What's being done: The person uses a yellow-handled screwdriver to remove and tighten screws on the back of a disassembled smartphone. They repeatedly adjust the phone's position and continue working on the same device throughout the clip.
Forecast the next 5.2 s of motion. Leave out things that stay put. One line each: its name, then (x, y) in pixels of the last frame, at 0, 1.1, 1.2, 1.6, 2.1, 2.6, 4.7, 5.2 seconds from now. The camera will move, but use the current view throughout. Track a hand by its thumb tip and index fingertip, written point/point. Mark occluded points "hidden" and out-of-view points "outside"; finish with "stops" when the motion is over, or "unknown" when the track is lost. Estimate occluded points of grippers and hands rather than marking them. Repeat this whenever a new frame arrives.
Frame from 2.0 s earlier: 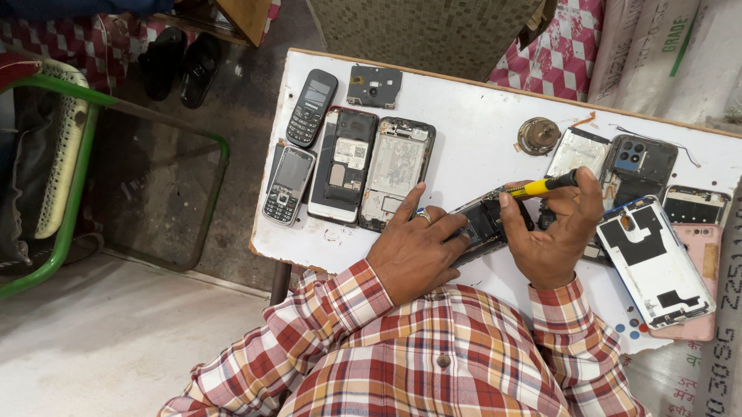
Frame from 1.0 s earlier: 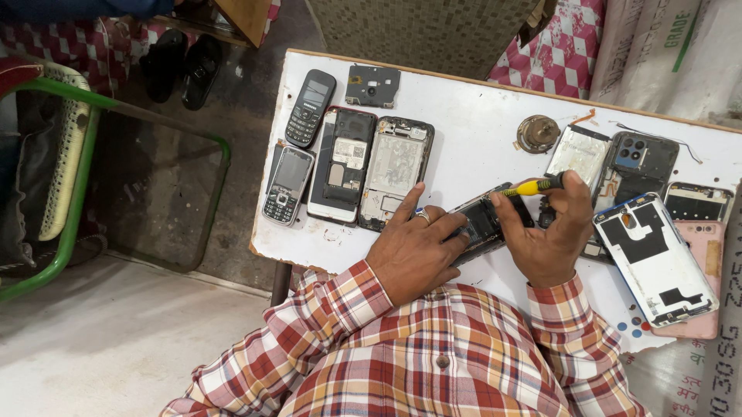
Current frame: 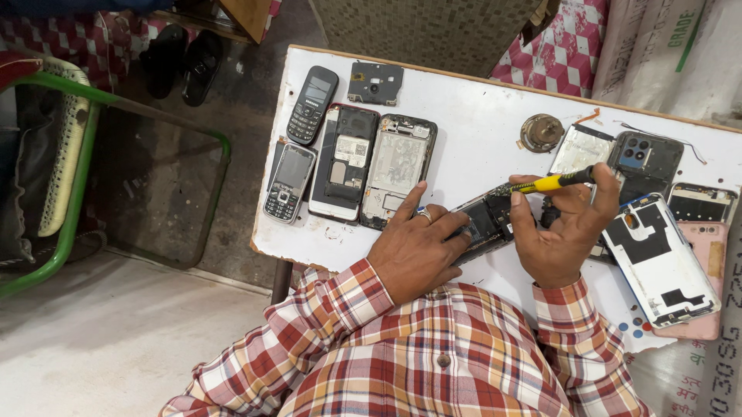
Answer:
yellow-handled screwdriver: (547, 183) (534, 187) (534, 187) (535, 187) (531, 188) (528, 189) (545, 180) (535, 188)
right hand: (518, 195)/(592, 164) (509, 198)/(575, 168) (509, 198)/(575, 168) (511, 198)/(575, 168) (504, 199)/(570, 173) (500, 198)/(568, 174) (513, 192)/(594, 159) (509, 194)/(579, 168)

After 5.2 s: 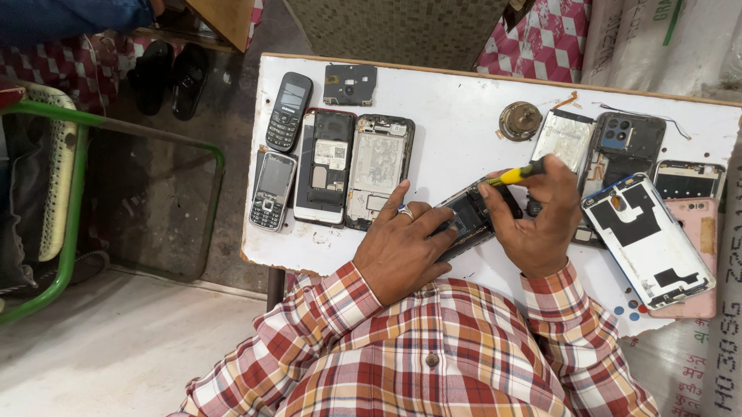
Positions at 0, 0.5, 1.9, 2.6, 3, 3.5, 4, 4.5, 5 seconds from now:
yellow-handled screwdriver: (511, 176) (507, 177) (537, 172) (539, 171) (562, 164) (642, 158) (651, 160) (612, 166) (513, 163)
left hand: (444, 273)/(448, 237) (445, 273)/(450, 237) (454, 265)/(451, 232) (464, 217)/(456, 215) (486, 209)/(466, 206) (470, 261)/(456, 213) (480, 225)/(440, 206) (431, 261)/(438, 225) (425, 250)/(434, 231)
right hand: (488, 184)/(550, 153) (484, 186)/(537, 159) (503, 186)/(587, 151) (506, 188)/(593, 141) (530, 178)/(622, 137) (604, 171)/(703, 150) (607, 174)/(706, 157) (551, 183)/(655, 162) (492, 174)/(555, 148)

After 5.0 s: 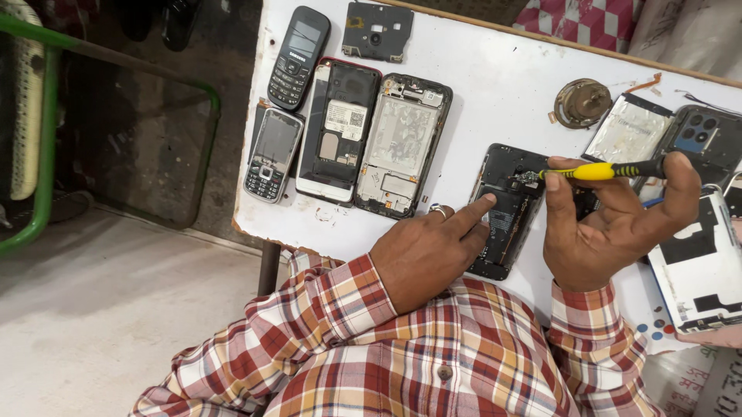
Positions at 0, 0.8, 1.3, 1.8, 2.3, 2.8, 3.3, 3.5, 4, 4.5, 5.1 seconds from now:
yellow-handled screwdriver: (594, 171) (588, 167) (573, 176) (568, 179) (567, 177) (575, 175) (567, 179) (572, 175) (566, 178) (569, 175) (584, 175)
right hand: (557, 176)/(665, 165) (552, 173)/(653, 159) (535, 179)/(636, 169) (533, 185)/(628, 174) (527, 182)/(635, 167) (533, 182)/(637, 169) (526, 183)/(627, 175) (529, 182)/(635, 168) (526, 186)/(625, 175) (528, 182)/(637, 170) (542, 178)/(661, 171)

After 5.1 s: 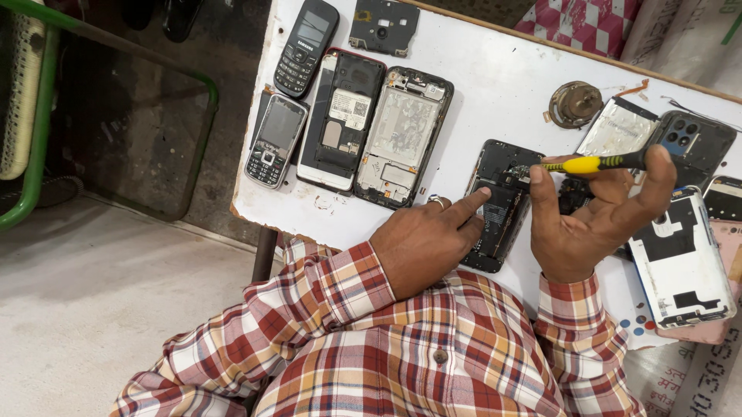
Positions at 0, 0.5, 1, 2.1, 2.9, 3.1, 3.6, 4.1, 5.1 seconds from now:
yellow-handled screwdriver: (582, 166) (590, 169) (568, 176) (629, 231) (588, 239) (588, 239) (559, 255) (546, 252) (558, 248)
black smartphone with exposed black battery: (497, 206) (498, 207) (502, 208) (510, 184) stops
left hand: (456, 243)/(467, 220) (491, 235)/(483, 205) (500, 227)/(473, 219) (470, 248)/(475, 203) (469, 248)/(476, 203) (469, 248)/(476, 204) (469, 248)/(475, 204) (469, 246)/(475, 205) (463, 239)/(470, 208)
right hand: (541, 170)/(655, 161) (552, 184)/(656, 145) (536, 189)/(635, 145) (594, 237)/(696, 227) (564, 241)/(655, 237) (564, 238)/(653, 238) (540, 249)/(618, 255) (530, 253)/(584, 244) (526, 244)/(609, 245)

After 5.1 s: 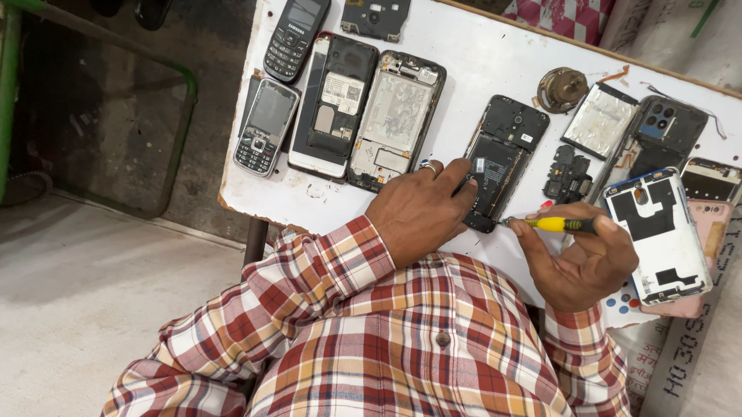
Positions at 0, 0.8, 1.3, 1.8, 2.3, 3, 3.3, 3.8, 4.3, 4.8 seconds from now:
yellow-handled screwdriver: (551, 224) (546, 230) (547, 229) (556, 223) (556, 223) (568, 214) (579, 219) (581, 217) (580, 217) (563, 213)
left hand: (457, 221)/(463, 190) (457, 222)/(461, 191) (449, 224)/(459, 191) (451, 216)/(458, 194) (457, 224)/(465, 189) (474, 232)/(469, 188) (478, 235)/(475, 188) stops
right hand: (518, 223)/(601, 215) (512, 231)/(598, 224) (511, 227)/(594, 222) (516, 223)/(604, 214) (521, 223)/(605, 214) (536, 224)/(624, 205) (535, 223)/(630, 208) (546, 223)/(634, 204) (546, 219)/(639, 204) (553, 222)/(622, 205)

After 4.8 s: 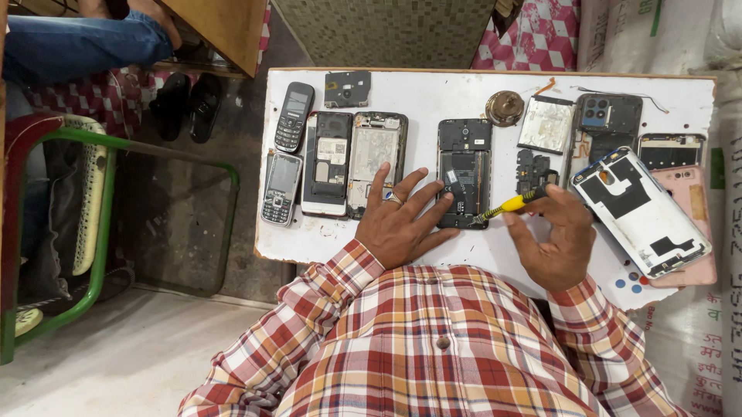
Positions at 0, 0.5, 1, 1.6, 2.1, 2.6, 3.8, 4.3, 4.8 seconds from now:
yellow-handled screwdriver: (514, 204) (523, 219) (534, 223) (543, 197) (534, 197) (534, 198) (517, 213) (522, 210) (523, 208)
black smartphone with exposed black battery: (464, 174) (470, 188) (471, 205) (461, 179) (463, 173) stops
left hand: (455, 236)/(447, 202) (461, 248)/(458, 210) (462, 263)/(457, 230) (452, 241)/(448, 204) (454, 236)/(448, 202) (453, 235)/(447, 201) (452, 234)/(447, 200) (350, 87)/(334, 66) (326, 62)/(315, 87)
right hand: (513, 215)/(553, 185) (508, 231)/(553, 204) (518, 195)/(561, 181) (525, 204)/(587, 182) (516, 205)/(575, 179) (517, 203)/(574, 182) (496, 218)/(548, 210) (503, 219)/(553, 205) (503, 218)/(555, 195)

